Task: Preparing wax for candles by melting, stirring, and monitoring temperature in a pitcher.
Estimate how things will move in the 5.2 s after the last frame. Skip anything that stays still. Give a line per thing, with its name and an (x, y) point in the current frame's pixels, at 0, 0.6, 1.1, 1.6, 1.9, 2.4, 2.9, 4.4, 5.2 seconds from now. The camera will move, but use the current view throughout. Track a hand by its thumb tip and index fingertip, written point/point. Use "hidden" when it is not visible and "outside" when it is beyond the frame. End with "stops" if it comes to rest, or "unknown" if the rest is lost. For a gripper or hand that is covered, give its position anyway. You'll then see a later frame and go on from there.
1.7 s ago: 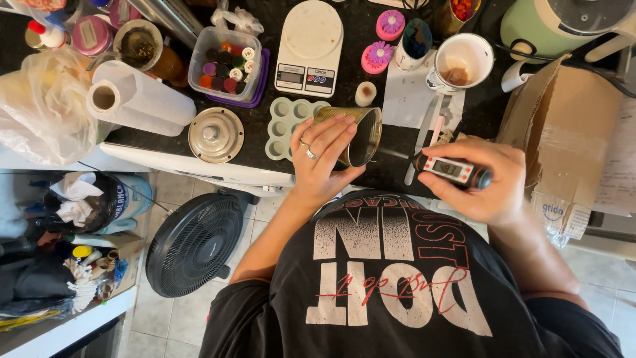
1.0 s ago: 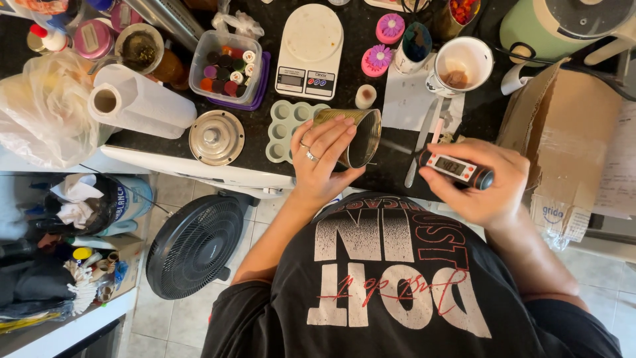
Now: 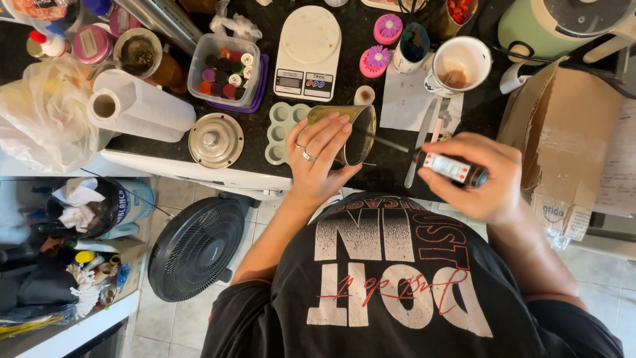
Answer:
metal pouring pitcher: (346, 133) (347, 134) (346, 135) (344, 134) (345, 132) (335, 125) (339, 122) (342, 123) (349, 116)
digital probe thermometer: (444, 166) (441, 169) (447, 169) (448, 161) (432, 172) (418, 146) (424, 155) (435, 139) (451, 70)
left hand: (362, 159)/(349, 127) (364, 161)/(349, 128) (362, 163)/(348, 128) (362, 161)/(347, 128) (367, 153)/(349, 124) (349, 139)/(337, 113) (350, 139)/(338, 103) (354, 135)/(337, 107) (360, 133)/(343, 98)
right hand: (420, 169)/(426, 150) (415, 171)/(422, 153) (419, 169)/(426, 155) (423, 164)/(428, 146) (411, 179)/(413, 159) (398, 148)/(401, 131) (400, 154)/(403, 137) (408, 146)/(410, 130) (436, 92)/(427, 75)

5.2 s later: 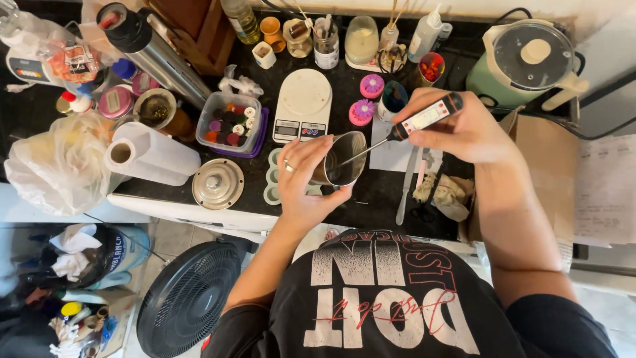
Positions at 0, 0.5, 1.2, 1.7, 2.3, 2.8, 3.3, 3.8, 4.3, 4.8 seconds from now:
digital probe thermometer: (419, 120) (423, 137) (426, 132) (427, 132) (428, 132) (429, 133) (430, 133) (430, 134) (430, 134) (404, 186)
right hand: (409, 138)/(400, 125) (406, 149)/(403, 129) (410, 148)/(403, 127) (411, 149)/(405, 127) (411, 148)/(405, 127) (411, 150)/(406, 128) (413, 150)/(407, 128) (413, 150)/(407, 129) (412, 150)/(407, 129) (381, 188)/(390, 167)

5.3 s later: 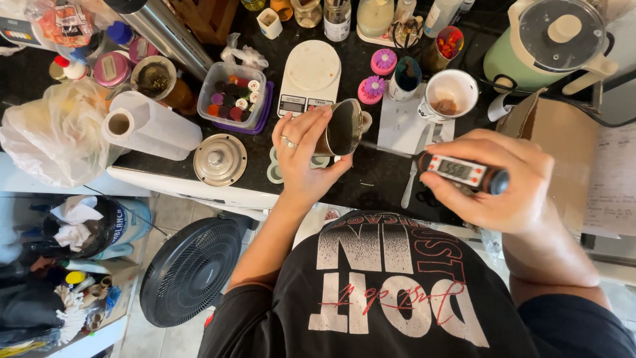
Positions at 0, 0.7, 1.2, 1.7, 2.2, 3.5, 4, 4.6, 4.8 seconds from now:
metal pouring pitcher: (336, 127) (333, 127) (345, 123) (392, 113) (369, 113) (336, 136) (336, 127) (333, 137) (328, 137)
digital probe thermometer: (454, 170) (403, 177) (381, 175) stops
left hand: (350, 144)/(330, 116) (347, 142)/(323, 108) (362, 139)/(329, 104) (383, 169)/(362, 118) (283, 173)/(259, 150) (256, 196)/(238, 178) (258, 191)/(243, 173) (256, 192)/(240, 173) (260, 194)/(245, 176)
right hand: (424, 172)/(435, 151) (396, 178)/(400, 164) (367, 178)/(375, 152) (374, 132)/(409, 98) (363, 132)/(381, 91) (333, 150)/(338, 116) (331, 143)/(340, 108) (331, 152)/(332, 118) (327, 151)/(323, 121)

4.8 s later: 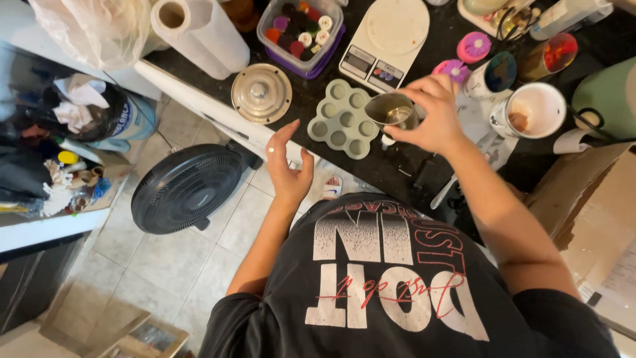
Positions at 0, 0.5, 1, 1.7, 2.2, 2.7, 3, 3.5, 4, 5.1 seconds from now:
metal pouring pitcher: (393, 112) (371, 105) (368, 105) (366, 105) (365, 106) (364, 106) (359, 107) (360, 109) (351, 112) (354, 111)
left hand: (302, 148)/(296, 124) (328, 183)/(330, 169) (326, 182)/(332, 171) (329, 185)/(334, 172) stops
right hand: (386, 126)/(395, 93) (371, 126)/(365, 93) (370, 126)/(362, 92) (372, 124)/(361, 92) (370, 125)/(361, 93) (370, 122)/(362, 93) (365, 123)/(355, 93) (367, 122)/(360, 96) (345, 112)/(347, 111) (352, 108)/(350, 106)

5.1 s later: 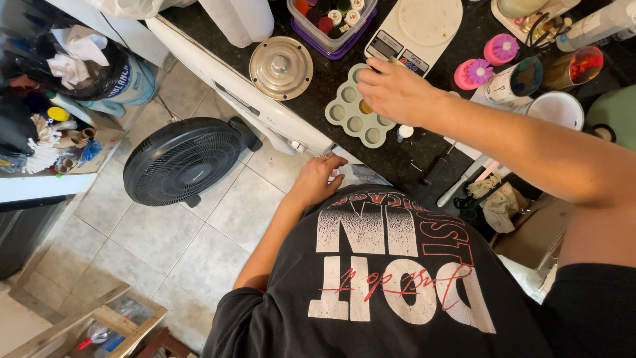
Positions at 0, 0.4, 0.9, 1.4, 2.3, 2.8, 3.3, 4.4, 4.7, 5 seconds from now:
metal pouring pitcher: (378, 99) (379, 99) (379, 100) (385, 107) (448, 12) (440, 6) stops
left hand: (339, 175)/(345, 163) (339, 176)/(346, 164) (340, 175)/(346, 164) (339, 175)/(345, 163) (338, 175)/(348, 164) (326, 170)/(330, 158) (336, 167)/(344, 155) (346, 168)/(349, 156) (353, 168)/(353, 159) (376, 168)/(381, 165)
right hand: (376, 96)/(374, 94) (375, 97)/(373, 94) (376, 97)/(374, 95) (384, 121)/(376, 91) (443, 20)/(470, 3) (435, 73)/(427, 68) (414, 83)/(409, 79) (419, 66)/(411, 59) (511, 138)/(511, 129) (604, 173)/(605, 165)

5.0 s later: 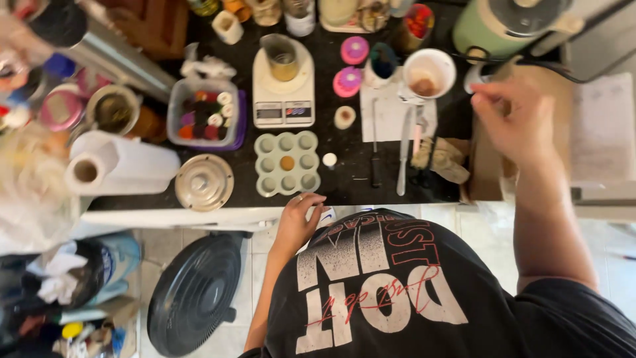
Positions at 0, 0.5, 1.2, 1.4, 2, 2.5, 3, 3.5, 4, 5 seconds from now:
glass pot lid with cream knob: (527, 10) (527, 10) (612, 64) (552, 138) (553, 144) stops
green electric melting pot: (507, 26) (507, 26) (507, 26) (507, 26) (507, 26) (489, 16) (487, 16) outside outside outside
left hand: (322, 203)/(325, 199) (350, 192)/(353, 193) (352, 192)/(354, 187) (361, 186)/(362, 182) (357, 189)/(360, 183) (372, 189)/(375, 183) (368, 183)/(370, 178) (369, 181)/(371, 174) (413, 146)/(417, 137) (491, 53)/(507, 54)
right hand: (479, 93)/(474, 87) outside (583, 61)/(618, 65) (540, 133)/(569, 135) (550, 135)/(567, 140) outside/(553, 16) outside/(558, 12) outside outside outside

